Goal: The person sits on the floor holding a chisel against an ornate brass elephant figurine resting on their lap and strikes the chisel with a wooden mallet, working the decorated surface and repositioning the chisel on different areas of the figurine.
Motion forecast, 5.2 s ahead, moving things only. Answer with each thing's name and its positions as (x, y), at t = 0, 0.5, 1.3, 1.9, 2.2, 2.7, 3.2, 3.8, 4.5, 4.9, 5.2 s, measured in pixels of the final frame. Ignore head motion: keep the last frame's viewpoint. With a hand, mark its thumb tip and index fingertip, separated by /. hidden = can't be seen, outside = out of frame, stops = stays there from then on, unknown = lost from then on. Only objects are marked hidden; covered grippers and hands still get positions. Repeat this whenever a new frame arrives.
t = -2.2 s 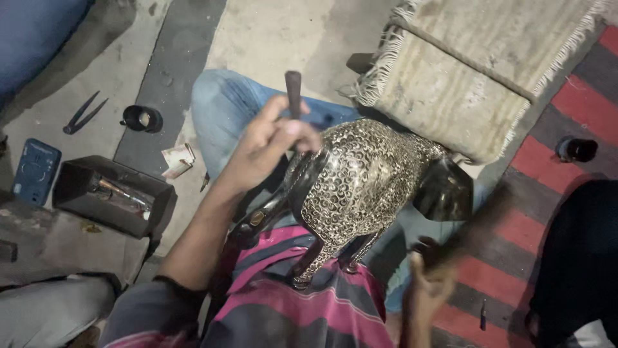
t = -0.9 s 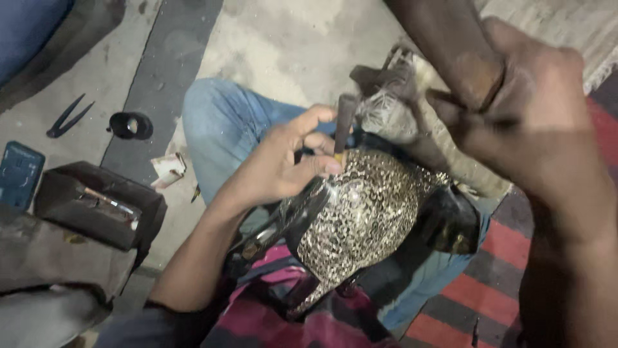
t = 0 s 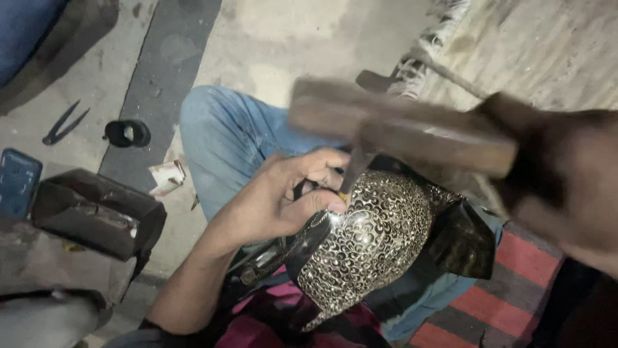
small metal chisel: (353, 172) (359, 176) (361, 185) (363, 206) (362, 200) (361, 216) (362, 224) (365, 215) (351, 216) (356, 219) (311, 192)
dark wooden mallet: (410, 130) (460, 142) (538, 118) (514, 139) (486, 150) (458, 176) (481, 184) (542, 163) (580, 207) (508, 171) (444, 212)
left hand: (348, 204)/(360, 170) (344, 208)/(358, 168) (343, 216)/(355, 178) (341, 232)/(343, 209) (344, 230)/(352, 203) (344, 240)/(341, 220) (336, 251)/(333, 228) (340, 241)/(346, 219) (328, 241)/(339, 224) (333, 243)/(335, 229) (333, 219)/(326, 201)
right hand: (498, 154)/(498, 117) (498, 177)/(486, 141) (519, 207)/(512, 160) (526, 228)/(530, 173) (529, 232)/(547, 161) (525, 238)/(535, 184) (532, 251)/(527, 193) (527, 238)/(535, 205) (544, 215)/(551, 198) (517, 270)/(503, 214) (515, 300)/(531, 228)

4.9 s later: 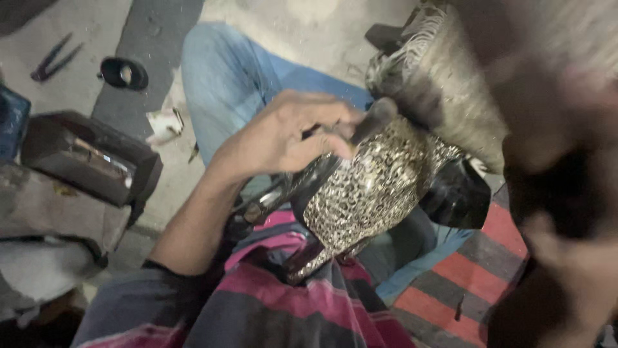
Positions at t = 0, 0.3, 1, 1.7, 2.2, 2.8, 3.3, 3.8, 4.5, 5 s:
small metal chisel: (372, 124) (333, 89) (416, 146) (434, 177) (391, 159) (433, 184) (437, 186) (410, 196) (405, 190) (398, 194)
dark wooden mallet: (521, 77) (456, 118) (445, 246) (439, 243) (444, 233) (549, 273) (608, 172) (488, 166) (520, 192) (525, 182)
ornate brass elephant figurine: (371, 186) (371, 186) (377, 216) (393, 224) (387, 216) stops
left hand: (348, 149)/(351, 133) (352, 117)/(347, 100) (442, 153)/(440, 152) (458, 180)/(458, 187) (375, 199)/(384, 177) (399, 213)/(429, 173) (405, 213)/(432, 174) (394, 207)/(421, 174) (386, 215)/(406, 192) (382, 217)/(389, 197)
right hand: (518, 177)/(513, 119) (514, 199)/(539, 124) (413, 241)/(430, 234) (412, 241)/(408, 237) (408, 246)/(408, 240) (512, 268)/(538, 257) (538, 220)/(566, 203) (553, 221)/(579, 198) (587, 281)/(614, 256) (534, 273)/(591, 274)

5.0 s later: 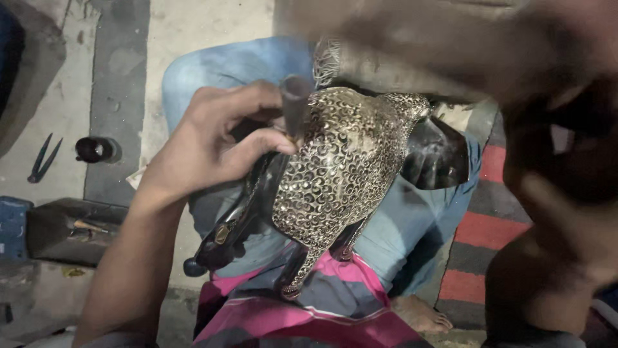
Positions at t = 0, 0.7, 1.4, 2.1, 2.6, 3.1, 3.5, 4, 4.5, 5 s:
small metal chisel: (295, 111) (296, 108) (298, 130) (291, 126) (292, 136) (293, 134) (299, 142) (306, 125) (308, 142) (304, 134)
dark wooden mallet: (425, 43) (519, 43) (361, 77) (404, 54) (509, 45) (360, 94) (371, 89) outside (498, 32) (434, 56)
left hand: (292, 143)/(287, 118) (291, 145)/(303, 111) (287, 152)/(297, 119) (284, 155)/(286, 130) (283, 160)/(292, 135) (285, 154)/(291, 127) (286, 167)/(292, 129) (288, 164)/(297, 122) (281, 169)/(297, 132) (285, 170)/(292, 127)
right hand: (499, 144)/(546, 101) (544, 140)/(564, 64) (494, 126)/(513, 74) (486, 146)/(544, 66) (481, 133)/(454, 102) (469, 142)/(471, 94) (460, 139)/(454, 92) (451, 130)/(435, 88) (453, 116)/(438, 66) (469, 127)/(459, 78)

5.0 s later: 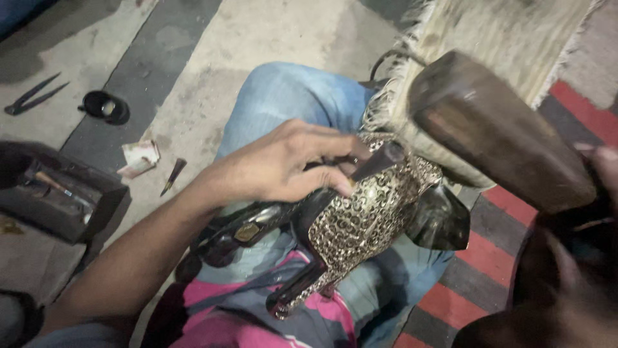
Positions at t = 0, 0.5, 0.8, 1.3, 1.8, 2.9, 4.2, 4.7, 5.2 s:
small metal chisel: (375, 164) (371, 181) (364, 181) (373, 174) (375, 172) (370, 192) (366, 184) (362, 190) (358, 196)
dark wooden mallet: (507, 140) (454, 144) (562, 217) (522, 131) (481, 143) (517, 156) (424, 149) (394, 169) (392, 167)
left hand: (347, 190)/(363, 155) (343, 196)/(356, 172) (341, 200)/(356, 169) (342, 199)/(361, 170) (343, 203)/(358, 174) (335, 212)/(350, 186) (336, 213)/(337, 196) (322, 210)/(331, 199) (323, 214)/(335, 196)
right hand: (515, 203)/(531, 163) (503, 215)/(514, 176) (499, 223)/(510, 185) (493, 234)/(500, 198) (481, 236)/(485, 201) (476, 227)/(477, 188) (472, 239)/(469, 199) (468, 239)/(465, 199) (467, 246)/(463, 207)

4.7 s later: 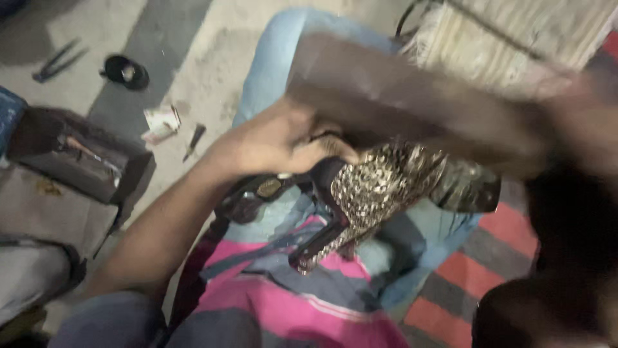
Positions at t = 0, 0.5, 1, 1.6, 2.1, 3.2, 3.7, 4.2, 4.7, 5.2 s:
small metal chisel: (388, 132) (383, 139) (379, 145) (364, 149) hidden (344, 150) (352, 147) (350, 152) (348, 156) (345, 160)
dark wooden mallet: (425, 104) (423, 103) (491, 94) (420, 102) (376, 131) (418, 112) (412, 117) (369, 147) (389, 120) (399, 118)
left hand: (346, 156)/(354, 146) (347, 157)/(359, 141) (346, 163)/(356, 149) (339, 163)/(349, 147) (324, 159)/(344, 149) (342, 172)/(344, 149) (346, 171)/(343, 153) (324, 177)/(331, 164) (331, 174)/(339, 158) (324, 174)/(337, 158)
right hand: (502, 177)/(504, 127) (499, 184)/(501, 136) (500, 194)/(502, 150) (500, 198)/(504, 154) (490, 197)/(487, 153) (511, 220)/(541, 151) (500, 209)/(549, 138) (514, 231)/(479, 115) (508, 201)/(535, 168) (521, 172)/(522, 132)

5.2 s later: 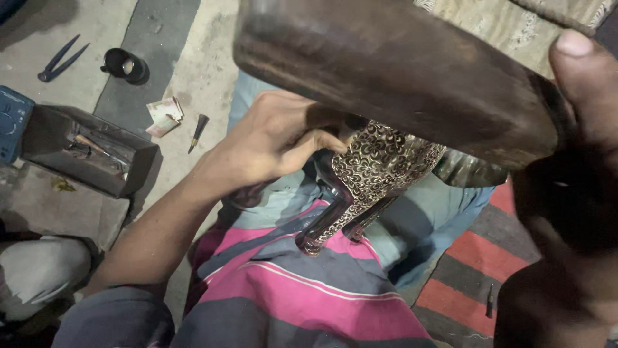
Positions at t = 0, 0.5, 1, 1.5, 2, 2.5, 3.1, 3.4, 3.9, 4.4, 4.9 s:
small metal chisel: (348, 130) hidden hidden hidden (343, 136) (342, 140) (340, 145) (339, 150) (337, 150) (336, 149) hidden
dark wooden mallet: (401, 79) (403, 83) (395, 80) (372, 113) (392, 86) (342, 79) (378, 94) (347, 98) (339, 137) (344, 103) (343, 143)
left hand: (327, 146)/(339, 128) (327, 148)/(339, 141) (331, 147)/(341, 128) (332, 151)/(340, 141) (339, 153)/(333, 135) (318, 176)/(333, 152) (329, 160)/(333, 141) (327, 157)/(331, 139) (326, 164)/(329, 148) (327, 161)/(334, 148) (322, 164)/(329, 152)
right hand: (531, 124)/(531, 82) (488, 141)/(475, 87) (504, 143)/(495, 92) (507, 133)/(494, 72) (532, 145)/(541, 87) (496, 151)/(478, 104) (511, 141)/(510, 99) (490, 130)/(492, 73) (481, 169)/(436, 123) (502, 200)/(490, 115) (479, 205)/(445, 138)

